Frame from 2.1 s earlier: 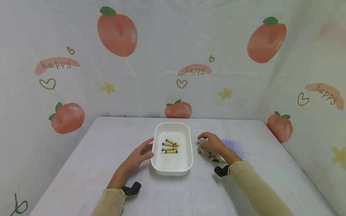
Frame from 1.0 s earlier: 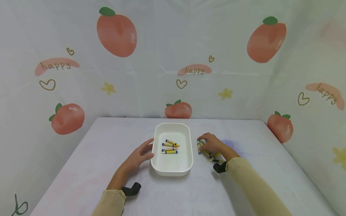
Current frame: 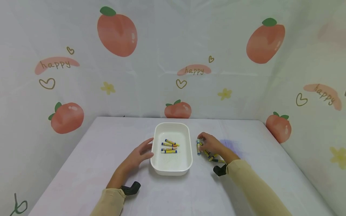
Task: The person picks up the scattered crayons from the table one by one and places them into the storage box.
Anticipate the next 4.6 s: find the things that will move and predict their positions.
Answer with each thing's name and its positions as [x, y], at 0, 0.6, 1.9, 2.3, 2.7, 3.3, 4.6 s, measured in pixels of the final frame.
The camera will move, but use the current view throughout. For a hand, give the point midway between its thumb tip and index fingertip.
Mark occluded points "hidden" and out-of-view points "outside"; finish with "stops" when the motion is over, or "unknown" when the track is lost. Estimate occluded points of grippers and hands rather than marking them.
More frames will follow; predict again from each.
teal crayon: [198, 148] [197, 146] [189, 125] [182, 125] [179, 129] [174, 135] [174, 134]
right hand: [197, 144] [195, 145] [187, 124] [180, 124] [175, 128] [169, 136] [175, 126]

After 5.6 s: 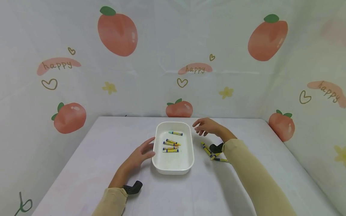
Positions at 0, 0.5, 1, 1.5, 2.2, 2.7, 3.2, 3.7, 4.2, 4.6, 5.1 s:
yellow crayon: [206, 146] [206, 146] [206, 146] [205, 146] [206, 144] [205, 141] [203, 137] [198, 131] [189, 127] [183, 127] [177, 128]
right hand: [193, 129] [199, 137] [203, 144] [202, 146] [204, 144] [203, 140] [201, 136] [196, 129] [186, 126] [179, 126] [174, 127]

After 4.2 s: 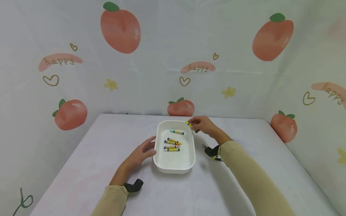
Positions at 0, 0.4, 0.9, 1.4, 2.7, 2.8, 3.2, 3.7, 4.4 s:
yellow crayon: [191, 127] [185, 126] [179, 127] [176, 129] [173, 138] stops
right hand: [188, 125] [181, 125] [176, 126] [173, 128] [191, 126] [192, 127] [197, 132] [200, 141] [202, 148]

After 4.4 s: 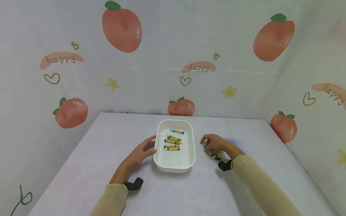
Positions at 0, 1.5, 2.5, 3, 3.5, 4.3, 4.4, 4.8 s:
gray-blue crayon: [207, 149] [203, 135] [188, 126] [181, 125] [177, 132] stops
right hand: [202, 148] [199, 131] [182, 123] [176, 123] [177, 124] [189, 125] [191, 126] [198, 132]

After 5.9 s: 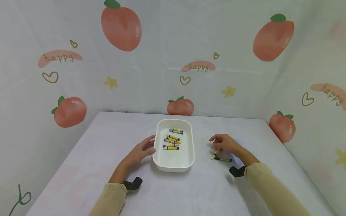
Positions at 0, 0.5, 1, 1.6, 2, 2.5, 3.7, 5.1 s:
pale yellow crayon: [217, 154] [217, 154] [216, 155] [216, 153] [216, 152] [213, 143] [196, 129] [173, 132]
right hand: [211, 145] [214, 151] [216, 154] [217, 155] [216, 154] [210, 143] [191, 128] [172, 133]

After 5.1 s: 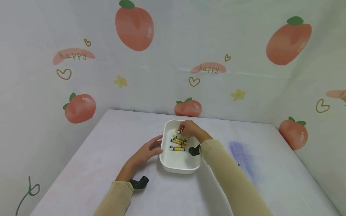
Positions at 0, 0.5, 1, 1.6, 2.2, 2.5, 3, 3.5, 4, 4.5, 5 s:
dark green crayon: [232, 164] [232, 164] [232, 164] [232, 164] [232, 164] [232, 164] [232, 164] [232, 164] [231, 164] [227, 159] [218, 146]
right hand: [179, 134] [179, 135] [180, 131] [192, 125] [205, 137] [210, 144] [218, 154] [224, 162] [226, 163] [222, 157] [213, 145]

